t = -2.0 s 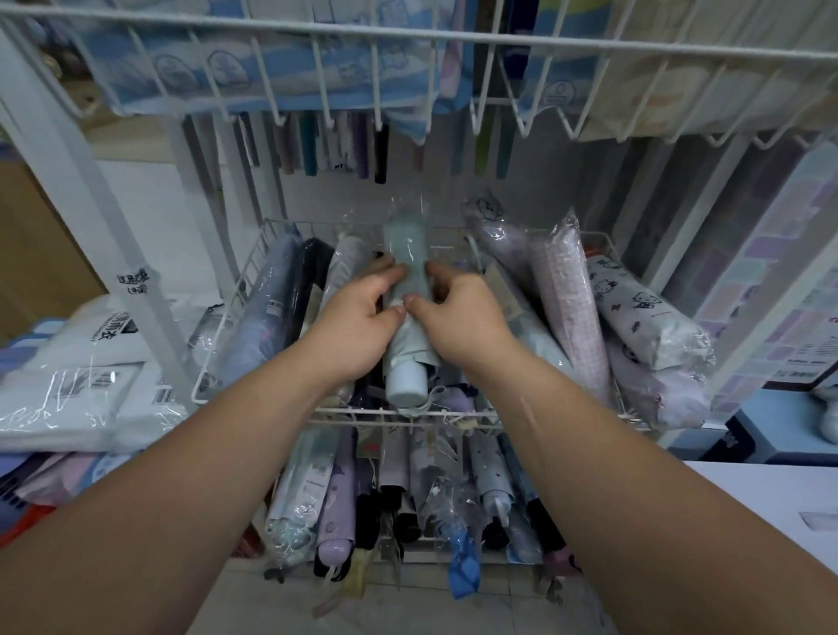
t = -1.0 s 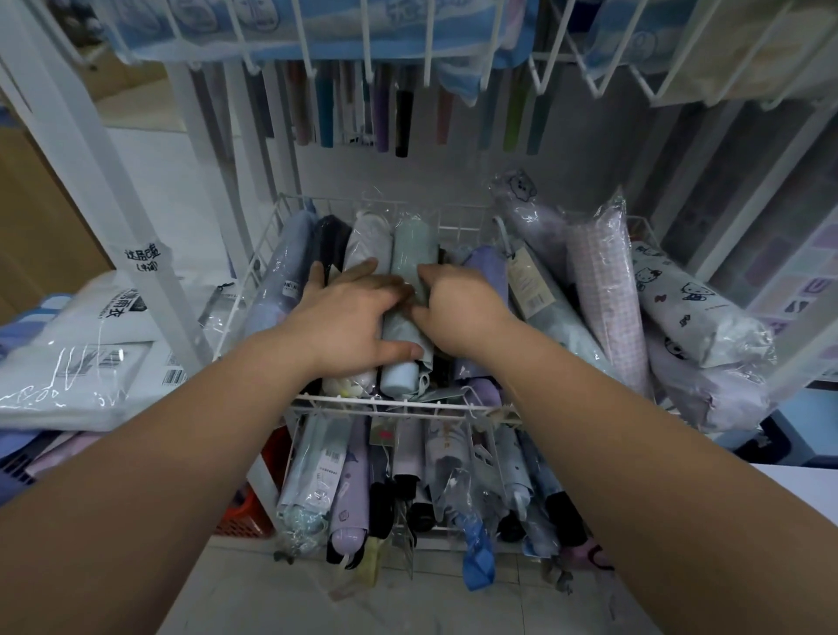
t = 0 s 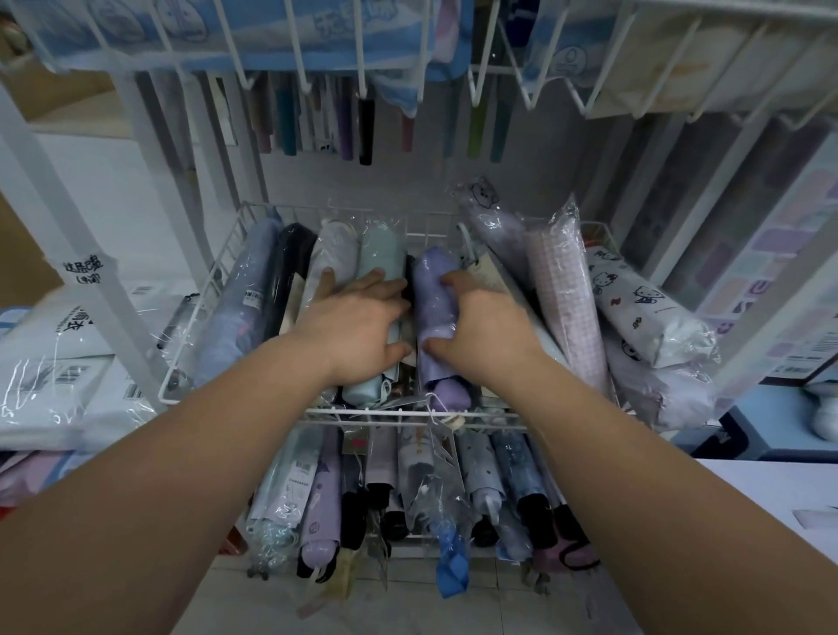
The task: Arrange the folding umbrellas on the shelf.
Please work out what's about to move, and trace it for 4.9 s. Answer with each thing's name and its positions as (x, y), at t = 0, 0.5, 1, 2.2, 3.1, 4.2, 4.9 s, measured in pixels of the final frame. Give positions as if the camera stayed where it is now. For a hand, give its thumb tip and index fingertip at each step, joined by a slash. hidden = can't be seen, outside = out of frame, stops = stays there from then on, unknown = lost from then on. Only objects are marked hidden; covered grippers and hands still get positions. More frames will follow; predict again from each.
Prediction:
purple folding umbrella: (439, 325) (419, 287) (414, 286) (433, 268) stops
pink checked cartoon folding umbrella: (568, 299) (568, 299) (568, 299) (578, 297) (486, 270) (302, 311) (275, 333)
white Hello Kitty folding umbrella with red end: (644, 306) (644, 306) (644, 306) (645, 296) (634, 226) (338, 261) (315, 289)
lavender panda folding umbrella: (652, 380) (652, 380) (652, 380) hidden hidden (424, 321) (391, 277)
grey-blue folding umbrella with paper tag: (520, 308) (520, 308) (520, 308) (520, 308) hidden hidden (505, 319)
left hand: (413, 345)/(414, 303) (401, 359)/(393, 286) (402, 381)/(391, 286) (585, 302)/(594, 253) (495, 234)/(458, 180) (381, 277)/(386, 241) (468, 316)/(448, 297)
right hand: (427, 332)/(444, 278) (412, 281)/(425, 255) (405, 305)/(425, 252) (632, 381)/(619, 297) (616, 294)/(609, 233) (436, 290)/(430, 267) (488, 368)/(528, 311)

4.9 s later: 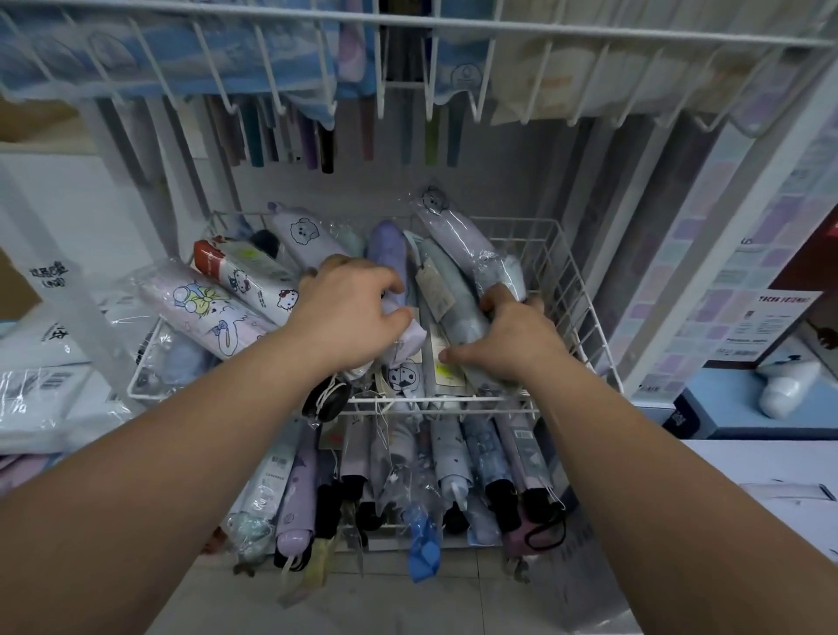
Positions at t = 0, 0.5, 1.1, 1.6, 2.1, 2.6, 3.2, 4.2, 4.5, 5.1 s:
pink checked cartoon folding umbrella: (236, 330) (218, 331) (218, 331) (218, 331) (194, 321) (210, 331) (209, 339) stops
white Hello Kitty folding umbrella with red end: (272, 288) (266, 289) (266, 289) (253, 287) (268, 272) (270, 276) (262, 279) stops
lavender panda folding umbrella: (343, 275) (340, 271) (326, 270) (330, 275) (339, 255) stops
grey-blue folding umbrella with paper tag: (456, 312) (455, 307) (419, 307) (420, 294) stops
pale blue patterned folding umbrella: (504, 291) (504, 291) (504, 291) (504, 291) (504, 291) (504, 291) (515, 314) (463, 325) stops
left hand: (413, 308)/(399, 293) (428, 339)/(416, 317) (414, 353)/(401, 327) (357, 274)/(379, 272) (314, 332)/(304, 287) (356, 346)/(341, 285) (465, 320)/(456, 283) (457, 329)/(457, 286) (484, 344)/(487, 308) (478, 356)/(474, 312)
right hand: (440, 357)/(482, 305) (458, 350)/(498, 313) (406, 317)/(428, 312) (290, 443)/(325, 380) (332, 353)/(339, 314) (387, 341)/(395, 313) (500, 332)/(523, 279) (460, 303)/(449, 287) (493, 271)/(487, 252) (492, 291)/(484, 251)

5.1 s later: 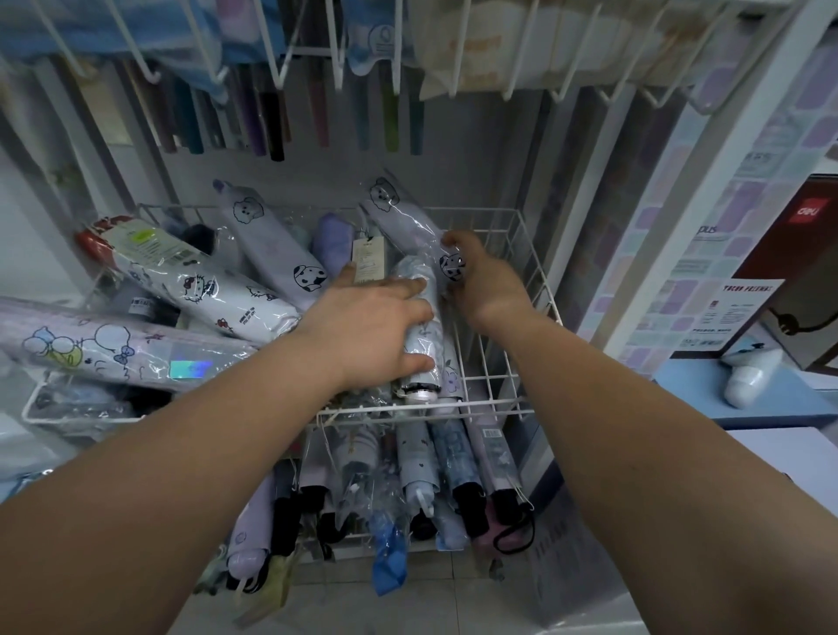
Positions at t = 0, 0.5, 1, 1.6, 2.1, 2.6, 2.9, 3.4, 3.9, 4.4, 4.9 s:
lavender panda folding umbrella: (278, 249) (278, 249) (278, 249) (278, 249) (282, 265) (284, 268) (351, 240) (513, 281) (512, 310) (508, 304) (495, 321)
lavender panda folding umbrella: (422, 238) (434, 246) (478, 312) (470, 313) stops
left hand: (437, 359)/(433, 310) (438, 361)/(433, 312) (443, 359)/(435, 312) (444, 362)/(438, 311) (288, 296)/(269, 287) (281, 298)/(283, 290) (338, 290)/(341, 248) (488, 338)/(490, 320) (461, 362)/(485, 332) (443, 328)/(451, 295) (230, 306)/(201, 283)
right hand: (455, 286)/(445, 244) (465, 297)/(429, 243) (483, 324)/(481, 286) (466, 353)/(451, 313) (322, 285)/(329, 265) (298, 296)/(306, 246) (368, 268)/(367, 203) (516, 312)/(506, 274) (513, 354)/(501, 341) (477, 308)/(473, 292) (242, 303)/(260, 275)

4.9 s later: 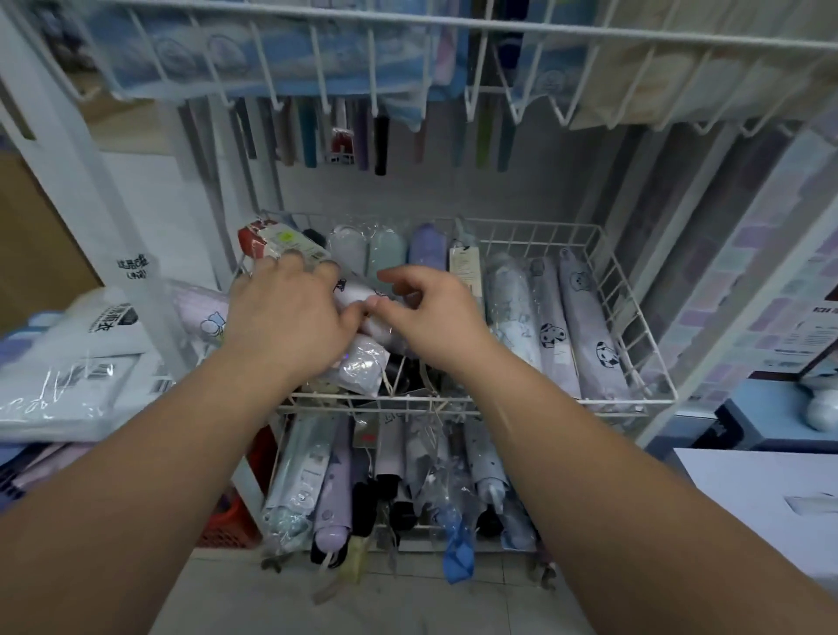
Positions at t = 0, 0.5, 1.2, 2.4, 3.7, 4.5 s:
pink checked cartoon folding umbrella: (268, 334) (268, 334) (268, 334) (268, 334) (380, 281) (587, 287)
white Hello Kitty folding umbrella with red end: (325, 281) (334, 281) (554, 245) (542, 317) (552, 316) (552, 316)
left hand: (356, 300)/(326, 279) (365, 297)/(353, 259) (574, 281)/(576, 243) (527, 329)/(525, 295) (389, 302)/(370, 250) (590, 298)/(590, 265)
right hand: (368, 298)/(378, 275) (368, 300)/(370, 273) (585, 281)/(590, 257) (540, 326)/(546, 301) (414, 321)/(416, 275) (593, 316)/(609, 281)

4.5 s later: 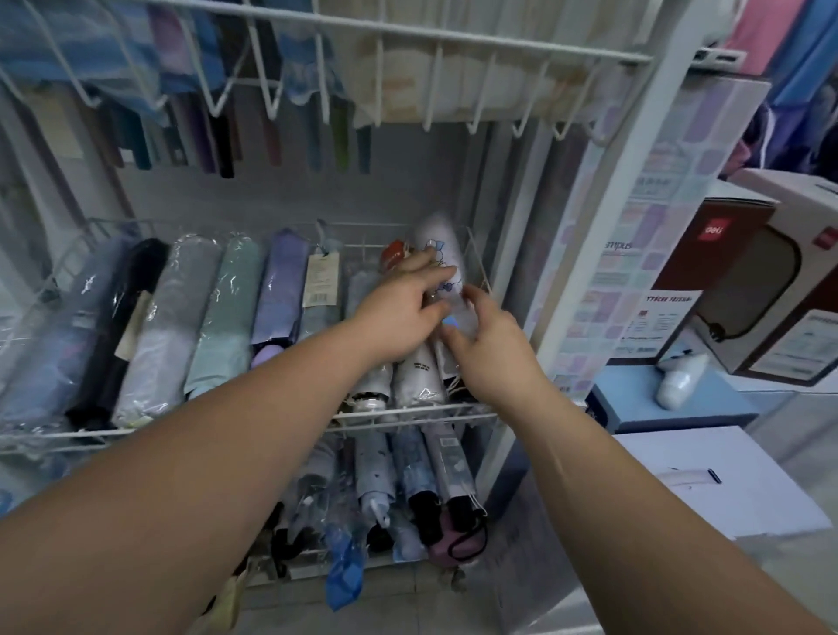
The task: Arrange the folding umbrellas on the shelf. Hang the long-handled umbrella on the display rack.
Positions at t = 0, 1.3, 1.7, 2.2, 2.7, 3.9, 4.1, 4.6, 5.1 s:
pink checked cartoon folding umbrella: (448, 288) (451, 304) (453, 309) (453, 309) hidden hidden hidden hidden hidden
long-handled blue cartoon umbrella: hidden hidden hidden hidden (741, 555) (741, 555) (741, 555) (740, 557) outside
left hand: (445, 300)/(448, 266) (411, 322)/(419, 285) (428, 342)/(430, 299) (658, 410)/(608, 406) outside (822, 619)/(771, 583) (782, 603)/(745, 573) (751, 584)/(727, 572) outside
right hand: (445, 318)/(465, 281) (454, 330)/(448, 328) (486, 352)/(477, 321) (756, 473)/(746, 465) outside outside (820, 610)/(803, 591) (798, 601)/(778, 560) outside

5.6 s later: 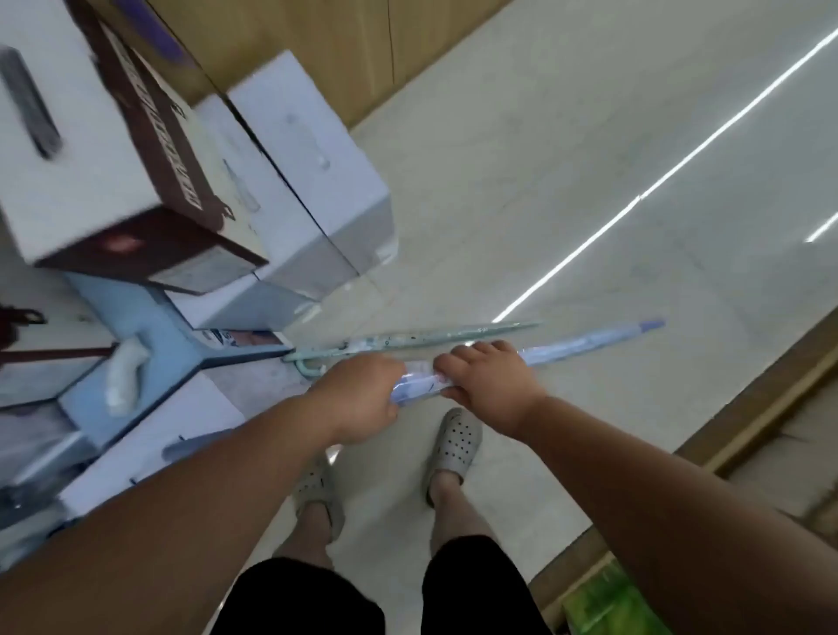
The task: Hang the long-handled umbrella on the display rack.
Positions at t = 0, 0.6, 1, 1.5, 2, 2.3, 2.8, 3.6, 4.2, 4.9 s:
long-handled blue cartoon umbrella: (439, 380) (492, 213) hidden hidden hidden hidden hidden hidden hidden hidden
right hand: (445, 399)/(448, 380) (564, 283)/(631, 302) unknown

